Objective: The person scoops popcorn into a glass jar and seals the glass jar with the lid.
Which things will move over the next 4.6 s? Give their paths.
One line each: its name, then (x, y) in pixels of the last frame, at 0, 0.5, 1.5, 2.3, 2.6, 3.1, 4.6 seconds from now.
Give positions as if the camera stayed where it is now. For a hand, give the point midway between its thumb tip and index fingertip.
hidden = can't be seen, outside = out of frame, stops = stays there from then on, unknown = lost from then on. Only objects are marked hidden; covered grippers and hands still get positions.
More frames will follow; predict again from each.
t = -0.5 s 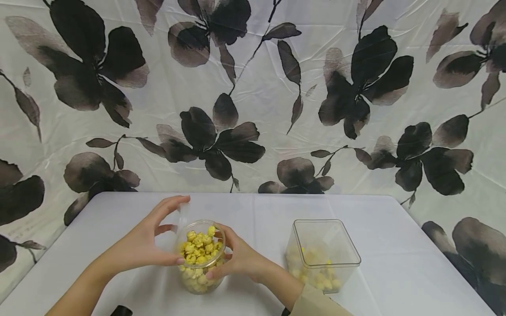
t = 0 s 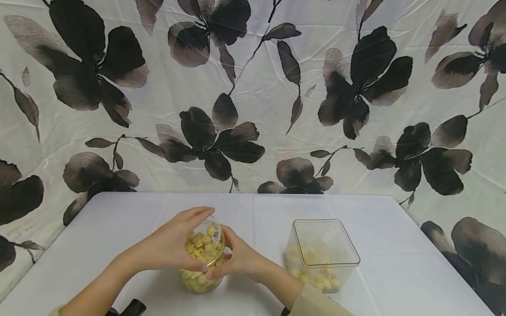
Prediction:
left hand: (206, 236) (212, 238) (213, 235) (212, 231) (208, 234) (208, 244) (206, 248)

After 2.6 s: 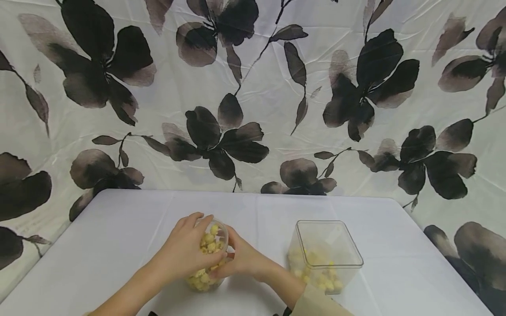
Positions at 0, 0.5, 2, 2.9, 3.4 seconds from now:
left hand: (213, 232) (213, 242) (210, 246) (212, 243) (210, 239)

